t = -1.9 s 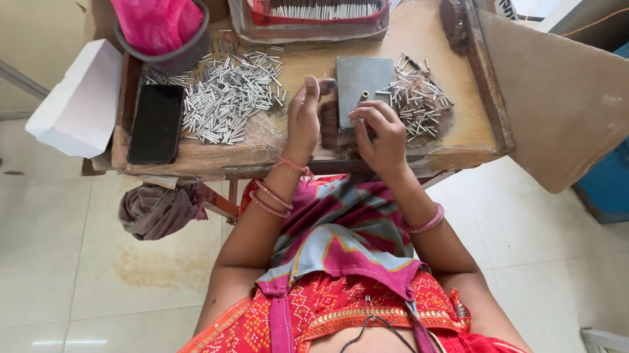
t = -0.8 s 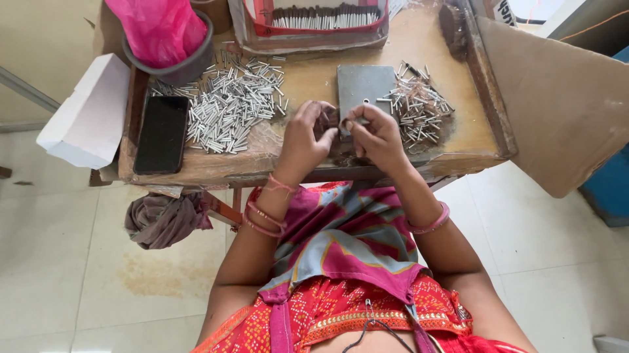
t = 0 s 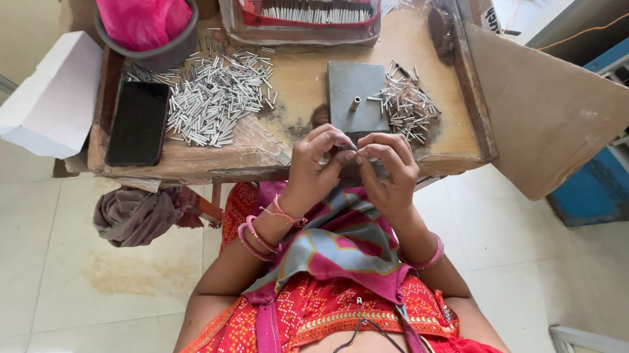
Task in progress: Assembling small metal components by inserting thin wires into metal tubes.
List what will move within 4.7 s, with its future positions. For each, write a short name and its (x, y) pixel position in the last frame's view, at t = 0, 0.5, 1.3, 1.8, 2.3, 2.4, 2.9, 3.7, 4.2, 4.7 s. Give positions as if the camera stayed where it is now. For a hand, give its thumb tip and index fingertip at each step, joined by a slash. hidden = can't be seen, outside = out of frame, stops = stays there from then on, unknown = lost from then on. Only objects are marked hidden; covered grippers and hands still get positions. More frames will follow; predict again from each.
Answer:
tuft of fine brown strands: (357, 151) (290, 132) (356, 149) (352, 151) (359, 170) (357, 170) (370, 172) (364, 182) (369, 182) (371, 188)
small silver metal tube: hidden hidden hidden (335, 140) (357, 169) (356, 170) (357, 174) (359, 182) (363, 181) (367, 189)
left hand: (350, 152)/(348, 147) (283, 128)/(278, 127) (282, 93)/(272, 82) (322, 147)/(331, 137) (355, 177)/(361, 164) (357, 181)/(360, 165) (354, 179)/(351, 175) (359, 186)/(350, 181) (358, 185)/(352, 180) (365, 188)/(357, 191)
right hand: (361, 155)/(365, 149) (318, 142)/(315, 135) (356, 144)/(355, 143) (356, 151)/(357, 150) (369, 167)/(365, 165) (370, 168)/(365, 167) (376, 181)/(376, 179) (374, 185)/(372, 181) (370, 192)/(377, 168) (376, 188)/(377, 182)

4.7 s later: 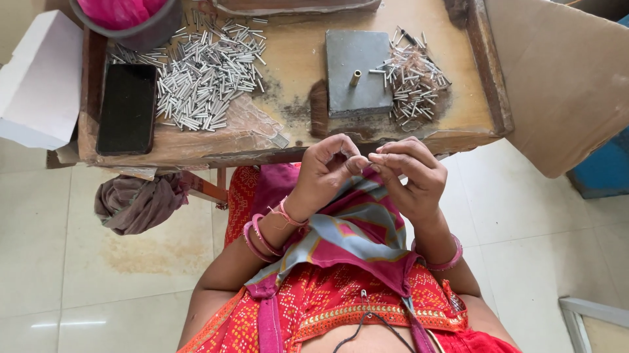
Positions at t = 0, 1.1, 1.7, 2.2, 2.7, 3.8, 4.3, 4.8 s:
small silver metal tube: (367, 162) (367, 159) (379, 89) hidden hidden hidden hidden hidden
tuft of fine brown strands: hidden hidden hidden hidden hidden (336, 108) (331, 136) (345, 126)
left hand: (365, 160)/(356, 164) (367, 160)/(357, 161) (341, 147)/(335, 93) (310, 41)/(318, 39) (289, 42)/(316, 39) (314, 81)/(306, 69) (319, 57)/(314, 58) (316, 76)/(316, 70)
right hand: (375, 161)/(376, 154) (370, 160)/(375, 155) (390, 91)/(398, 82) (317, 124)/(313, 110) (327, 96)/(324, 88) (342, 108)/(343, 103) (334, 141)/(333, 131) (351, 130)/(352, 126)

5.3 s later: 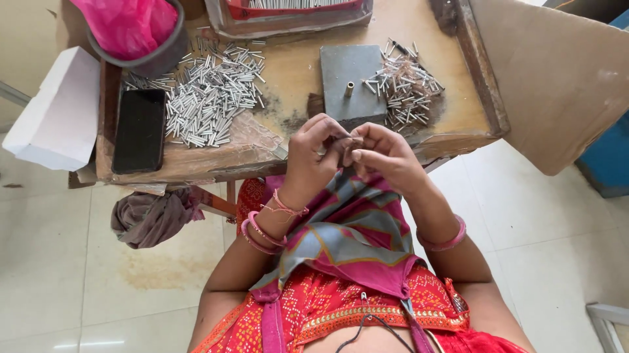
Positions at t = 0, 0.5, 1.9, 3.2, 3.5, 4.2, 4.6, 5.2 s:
tuft of fine brown strands: (350, 141) (354, 145) (370, 153) (381, 158) (378, 156) (384, 158) (378, 158) (377, 156)
left hand: (347, 140)/(345, 139) (345, 142)/(343, 140) (368, 158)/(373, 146) (373, 162)/(365, 156) (372, 164)/(367, 158) (376, 160)/(370, 158) (371, 158)/(364, 157) (371, 158)/(361, 159)
right hand: (356, 152)/(351, 143) (360, 146)/(360, 140) (383, 150)/(379, 149) (388, 160)/(388, 158) (385, 161)/(382, 151) (388, 160)/(387, 153) (381, 157)/(384, 151) (379, 157)/(382, 153)

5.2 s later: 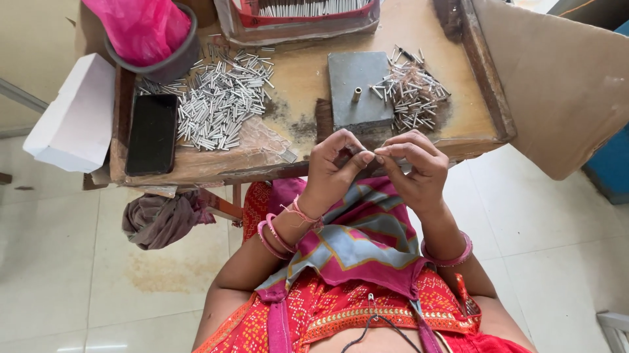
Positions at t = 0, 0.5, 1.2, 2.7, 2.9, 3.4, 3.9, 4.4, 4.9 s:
tuft of fine brown strands: (376, 153) (366, 139) hidden hidden hidden hidden hidden hidden hidden
small silver metal tube: (372, 153) (362, 139) hidden hidden hidden hidden hidden hidden hidden
tuft of fine brown strands: hidden hidden hidden (329, 147) (337, 136) (347, 142) (371, 130) (371, 105) (355, 95)
left hand: (370, 155)/(361, 157) (360, 144)/(354, 140) (307, 76)/(318, 78) (315, 100)/(321, 90) (328, 126)/(330, 115) (339, 141)/(335, 139) (350, 104)/(345, 90) (353, 106)/(345, 98) (355, 106)/(351, 98)
right hand: (378, 155)/(382, 150) (371, 137)/(371, 133) (321, 145)/(319, 128) (333, 150)/(332, 144) (342, 144)/(343, 135) (350, 175)/(347, 169) (376, 127)/(372, 125) (375, 100)/(373, 101) (362, 94)/(357, 86)

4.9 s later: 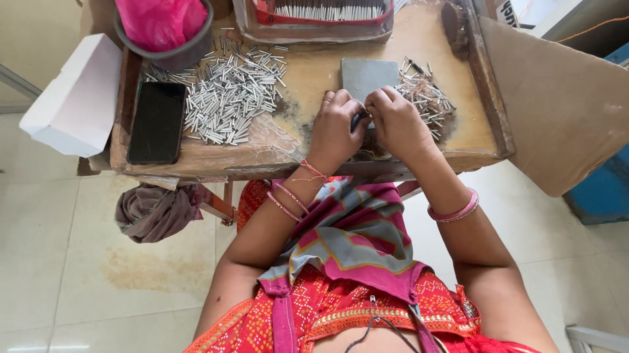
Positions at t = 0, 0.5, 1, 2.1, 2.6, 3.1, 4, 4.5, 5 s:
tuft of fine brown strands: (367, 110) (367, 108) (364, 107) (378, 174) (309, 142) (335, 154) (366, 157) (366, 157) (371, 156)
left hand: (366, 120)/(362, 112) (365, 118)/(359, 112) (363, 118)/(360, 109) (367, 177)/(374, 168) (303, 142)/(301, 144) (330, 160)/(327, 158) (263, 110)/(262, 98) (269, 116)/(265, 110) (273, 121)/(275, 112)
right hand: (374, 109)/(370, 102) (375, 122)/(372, 96) (368, 102)/(371, 99) (383, 176)/(387, 171) (351, 145)/(352, 138) (343, 171)/(342, 151) (371, 155)/(373, 151) (372, 152)/(376, 150) (376, 154)/(379, 152)

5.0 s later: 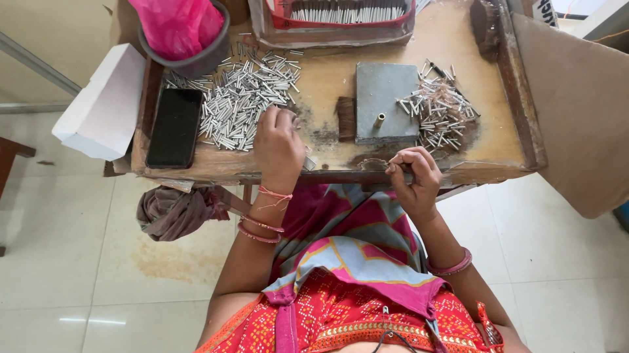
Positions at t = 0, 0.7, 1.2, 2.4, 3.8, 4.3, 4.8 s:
tuft of fine brown strands: (389, 164) (376, 162) (372, 185) (376, 181) (385, 184) (373, 165) hidden
small silver metal tube: (294, 121) (371, 163) (369, 185) (370, 182) (381, 185) (369, 165) hidden
left hand: (289, 126)/(291, 117) (369, 169)/(371, 162) (364, 186)/(371, 175) (370, 187)/(363, 183) (380, 184)/(369, 190) (371, 168)/(364, 173) (349, 150)/(353, 87)
right hand: (395, 161)/(397, 159) (386, 162)/(380, 161) (380, 188)/(373, 177) (383, 185)/(381, 181) (384, 186)/(388, 180) (378, 172)/(379, 165) (396, 121)/(407, 104)

